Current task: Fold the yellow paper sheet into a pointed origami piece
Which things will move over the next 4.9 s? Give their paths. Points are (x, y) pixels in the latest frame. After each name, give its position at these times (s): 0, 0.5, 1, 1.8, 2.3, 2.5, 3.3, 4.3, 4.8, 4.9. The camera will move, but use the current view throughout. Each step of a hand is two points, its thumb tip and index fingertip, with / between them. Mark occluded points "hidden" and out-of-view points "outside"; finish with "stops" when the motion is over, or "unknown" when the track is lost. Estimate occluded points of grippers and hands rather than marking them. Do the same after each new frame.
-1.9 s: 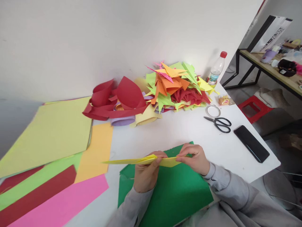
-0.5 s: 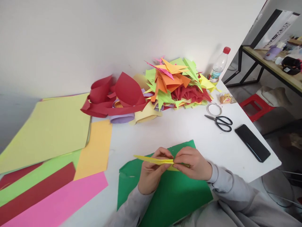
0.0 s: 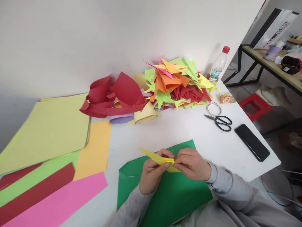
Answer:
folded yellow paper: (168, 162) (160, 160) (159, 159) (173, 168) (179, 176) (179, 176) (179, 187) (177, 190) stops
left hand: (170, 163)/(171, 164) (158, 157)/(159, 160) (153, 155)/(155, 158) (169, 158)/(169, 159) (174, 164)/(174, 162) (173, 162)/(174, 165) (156, 153)/(159, 154) (151, 154)/(153, 155) (151, 153)/(153, 154) (151, 153)/(153, 153)
right hand: (174, 165)/(174, 169) (174, 160)/(179, 164) (175, 158)/(180, 162) (173, 164)/(173, 157) (174, 162)/(182, 168) (173, 164)/(181, 169) (171, 170)/(182, 172) stops

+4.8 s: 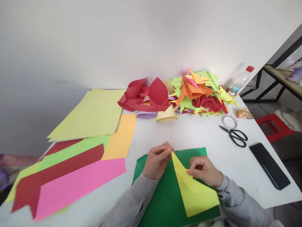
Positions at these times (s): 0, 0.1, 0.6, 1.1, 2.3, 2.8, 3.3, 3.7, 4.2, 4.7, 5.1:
folded yellow paper: (192, 191) (192, 191) (191, 188) (191, 187) (192, 186) (192, 186) (192, 187) (192, 188) (193, 183) (193, 179) (193, 175)
left hand: (172, 150)/(172, 151) (173, 150)/(173, 151) (171, 148)/(174, 151) (172, 150)/(172, 153) (173, 149)/(174, 153) (172, 149)/(173, 157) (180, 156)/(176, 163) (176, 150)/(175, 161) (185, 161)/(183, 166) (185, 156)/(183, 167) (188, 159)/(187, 170)
right hand: (186, 172)/(194, 177) (186, 171)/(194, 176) (186, 171)/(194, 176) (185, 171)/(194, 176) (185, 170)/(194, 175) (184, 171)/(193, 176) (185, 172)/(192, 177) (184, 172)/(191, 177) (189, 166)/(195, 171) (189, 162)/(194, 167) (192, 157)/(195, 163)

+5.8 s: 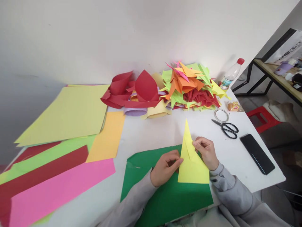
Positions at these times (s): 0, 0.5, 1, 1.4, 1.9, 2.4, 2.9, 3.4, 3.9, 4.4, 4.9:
folded yellow paper: (191, 160) (192, 157) (189, 160) (184, 170) (184, 175) (184, 172) (191, 163) (195, 156) (183, 171) (179, 171) (176, 166)
left hand: (184, 158)/(178, 171) (184, 158)/(176, 171) (183, 160)/(178, 170) (183, 156)/(179, 168) (184, 160)/(178, 172) (183, 159)/(179, 171) (182, 159)/(178, 171) (178, 158)/(176, 167) (184, 161)/(182, 163) (179, 152)/(177, 157) (172, 147)/(169, 154)
right hand: (192, 142)/(195, 149) (195, 139)/(198, 146) (191, 145)/(190, 147) (183, 155)/(184, 156) (183, 154)/(186, 157) (184, 153)/(187, 155) (193, 143)/(195, 146) (201, 135)/(202, 137) (183, 150)/(184, 152) (176, 161)/(183, 164) (173, 169)/(185, 168)

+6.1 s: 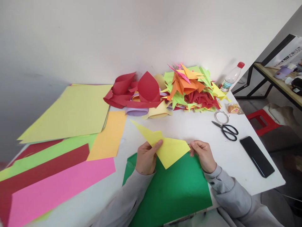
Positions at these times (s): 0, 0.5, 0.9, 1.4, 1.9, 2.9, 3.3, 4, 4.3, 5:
folded yellow paper: (166, 147) (178, 142) (180, 137) (177, 143) (175, 146) (175, 149) (176, 147) (178, 144) (177, 152) (179, 144)
left hand: (163, 140)/(163, 138) (178, 152)/(175, 163) (184, 159)/(179, 167) (179, 154)/(179, 159) (171, 146)/(169, 154) (166, 144)/(164, 155) (167, 144)/(166, 149) (176, 151)/(176, 157) (174, 149)/(173, 150) (177, 150)/(174, 155)
right hand: (191, 142)/(188, 149) (191, 141)/(189, 146) (194, 139)/(192, 143) (191, 142)/(189, 146) (189, 144)/(187, 148) (187, 146)/(186, 149) (188, 145)/(187, 148) (191, 142)/(190, 146) (190, 146)/(190, 150) (182, 153)/(185, 158)

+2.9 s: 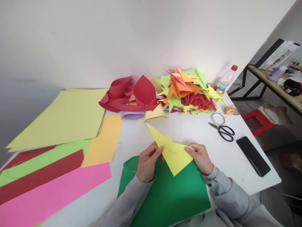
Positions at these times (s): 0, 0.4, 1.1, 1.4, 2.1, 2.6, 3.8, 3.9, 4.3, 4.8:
folded yellow paper: (172, 151) (172, 149) (175, 147) (174, 155) (176, 147) (181, 146) (175, 142) (175, 142) (172, 140) (172, 147)
left hand: (163, 147)/(161, 158) (164, 147)/(163, 152) (173, 153)/(173, 160) (170, 152)/(170, 153) (173, 153)/(171, 158) (177, 156)/(174, 163) (169, 152)/(166, 153) (169, 152)/(165, 153) (164, 150)/(160, 153) (167, 153)/(164, 153)
right hand: (184, 148)/(184, 151) (185, 147)/(184, 150) (188, 144)/(187, 148) (186, 148)/(187, 153) (178, 155)/(182, 160) (175, 159)/(177, 163) (183, 153)/(186, 156) (184, 153)/(187, 155) (188, 150)/(191, 152) (193, 143)/(196, 135)

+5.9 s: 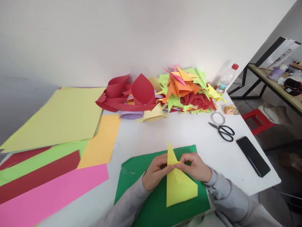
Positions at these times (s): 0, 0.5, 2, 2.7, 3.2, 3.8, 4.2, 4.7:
folded yellow paper: (178, 182) (180, 186) (180, 192) (180, 192) (180, 190) (180, 190) (180, 191) (180, 185)
left hand: (177, 163)/(178, 170) (174, 158)/(172, 167) (162, 150)/(160, 162) (162, 149)/(161, 156) (163, 150)/(162, 156) (162, 149)/(160, 157) (162, 149)/(163, 153) (170, 154)/(169, 160)
right hand: (175, 166)/(182, 170) (173, 166)/(181, 173) (171, 175)/(179, 178) (170, 174)/(179, 178) (170, 172)/(180, 176) (170, 172)/(179, 176) (170, 173)/(179, 176) (174, 164)/(179, 170)

